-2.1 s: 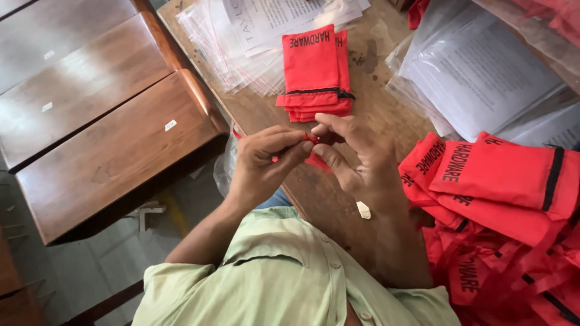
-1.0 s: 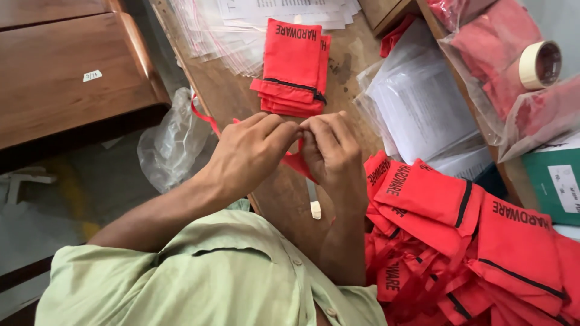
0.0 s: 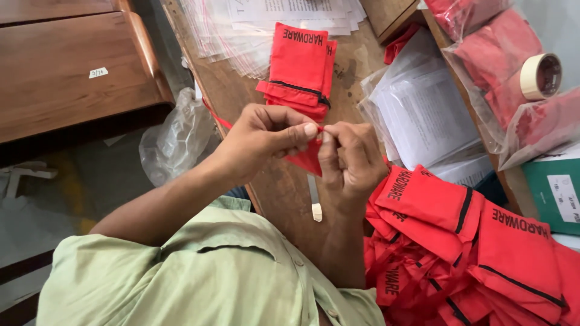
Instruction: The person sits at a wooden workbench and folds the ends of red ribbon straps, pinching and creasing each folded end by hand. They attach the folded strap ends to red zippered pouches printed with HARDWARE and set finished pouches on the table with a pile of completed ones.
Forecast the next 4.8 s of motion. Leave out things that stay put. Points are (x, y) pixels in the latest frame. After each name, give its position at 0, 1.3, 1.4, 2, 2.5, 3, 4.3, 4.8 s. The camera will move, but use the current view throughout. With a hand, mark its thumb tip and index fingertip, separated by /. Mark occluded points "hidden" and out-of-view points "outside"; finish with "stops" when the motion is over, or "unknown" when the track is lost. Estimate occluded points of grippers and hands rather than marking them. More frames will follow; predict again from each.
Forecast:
red HARDWARE zippered pouch: (308, 158) (422, 123) (418, 137) (418, 137) (418, 137) (418, 137) (418, 137) hidden
long red ribbon: (320, 129) (323, 162) (313, 167) (318, 205) (296, 213) (300, 208) (261, 149) (256, 164)
small blade with taped handle: (314, 201) (314, 201) (314, 201) (340, 205) (298, 212) (300, 220) (350, 200) (350, 200)
left hand: (309, 126)/(314, 132) (318, 163)/(316, 158) (306, 170)/(307, 164) (314, 210)/(317, 207) (294, 220)/(292, 217) (296, 212)/(300, 203) (259, 142)/(256, 106) (250, 162)/(261, 141)
right hand: (327, 130)/(330, 128) (396, 143)/(399, 131) (378, 161)/(388, 151) (343, 210)/(351, 214) (313, 221)/(307, 218) (311, 225)/(305, 224) (352, 182)/(365, 170) unknown

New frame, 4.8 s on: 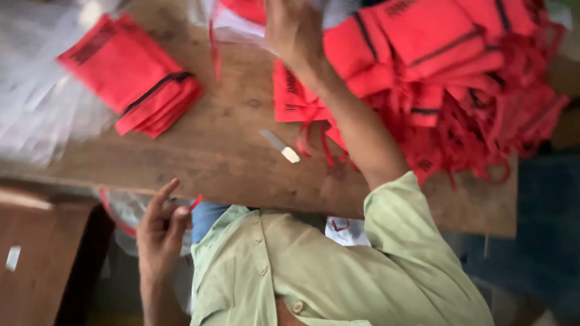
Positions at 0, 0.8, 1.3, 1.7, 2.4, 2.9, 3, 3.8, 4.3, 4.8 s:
red HARDWARE zippered pouch: (122, 69) (122, 69) (154, 72) (165, 74) (239, 105) (239, 105) (239, 105) (245, 116) (242, 123) (239, 123)
long red ribbon: (195, 203) (236, 180) (232, 198) (237, 195) (257, 181) (276, 181) (273, 183) (274, 156) (272, 161) (278, 184)
left hand: (187, 209)/(176, 182) (229, 187)/(232, 176) (226, 206)/(231, 195) (231, 203)/(235, 193) (253, 189)/(259, 192) (258, 171)/(247, 157) (251, 163)/(247, 143) (245, 167)/(249, 154) (251, 168)/(257, 158) (249, 164)/(254, 159)

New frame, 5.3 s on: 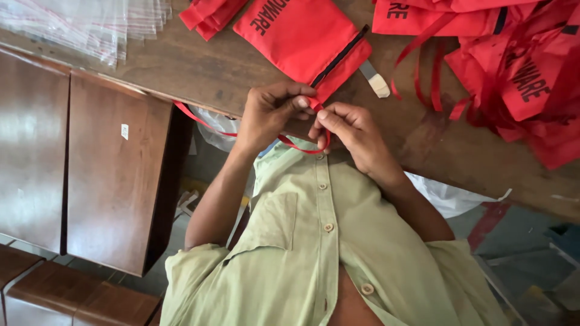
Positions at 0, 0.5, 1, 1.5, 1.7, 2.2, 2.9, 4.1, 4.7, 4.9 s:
red HARDWARE zippered pouch: (303, 40) (306, 45) (297, 37) (298, 37) (299, 38) (298, 41) (299, 42) (305, 27) (205, 93) (293, 146)
long red ribbon: (319, 149) (312, 147) (313, 135) (312, 132) (312, 134) (312, 139) (308, 135) (300, 108) (198, 127) (105, 185)
left hand: (306, 98)/(312, 91) (309, 108)/(315, 104) (307, 101)/(310, 98) (308, 107)/(313, 94) (305, 104)/(315, 93) (307, 101)/(313, 92) (309, 105)/(311, 89) (295, 116)/(302, 107) (177, 158)/(202, 134) (171, 175)/(185, 151)
right hand: (324, 113)/(317, 127) (317, 115)/(314, 125) (325, 121)/(330, 113) (327, 116)/(329, 112) (326, 116)/(328, 113) (326, 120)/(329, 118) (322, 113)/(329, 104) (302, 88)/(304, 80) (236, 135)/(235, 128) (218, 151)/(205, 158)

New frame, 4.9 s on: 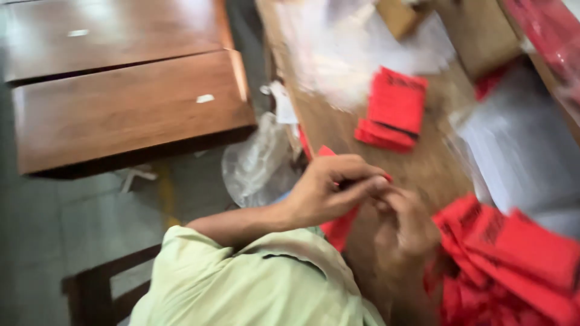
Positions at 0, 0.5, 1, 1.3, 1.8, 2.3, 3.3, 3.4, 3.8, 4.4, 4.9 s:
red HARDWARE zippered pouch: (339, 226) (318, 233) (362, 194) (328, 174) (330, 144) (359, 167) (372, 160) (373, 158) (368, 151) (364, 152) (362, 160)
long red ribbon: (304, 143) (290, 155) (297, 151) (293, 128) (301, 134) (306, 117) (402, 143) (398, 144) (384, 143) (309, 117) (308, 116)
left hand: (378, 184)/(384, 180) (360, 205)/(367, 192) (360, 188)/(371, 168) (355, 180)/(374, 157) (360, 173)/(382, 156) (374, 152)/(376, 143) (364, 141)/(369, 144) (364, 137)/(374, 146) (372, 137)/(384, 134) (379, 165)/(387, 150) (376, 156)/(382, 140)
right hand: (385, 194)/(383, 192) (367, 175)/(372, 176) (382, 159)/(376, 159) (389, 154)/(384, 154) (386, 149)/(374, 161) (376, 147)/(381, 144) (418, 135)/(415, 140) (413, 137)/(412, 142) (387, 150)/(392, 147) (394, 157)/(396, 152) (391, 143)/(390, 138)

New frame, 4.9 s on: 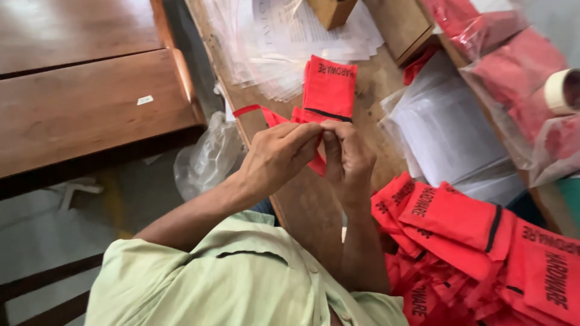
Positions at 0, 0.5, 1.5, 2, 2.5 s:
red HARDWARE zippered pouch: (304, 149) (309, 157) (328, 192) (311, 182) (319, 126)
long red ribbon: (246, 110) (259, 111) (306, 162) (309, 146) (310, 137)
left hand: (316, 144)/(320, 129) (311, 144)/(319, 131) (313, 156)/(314, 150) (295, 137)/(298, 147) (297, 134)/(303, 138)
right hand: (328, 131)/(327, 127) (324, 133)/(320, 135) (322, 163)/(315, 156) (312, 152)/(320, 140) (313, 145)/(320, 137)

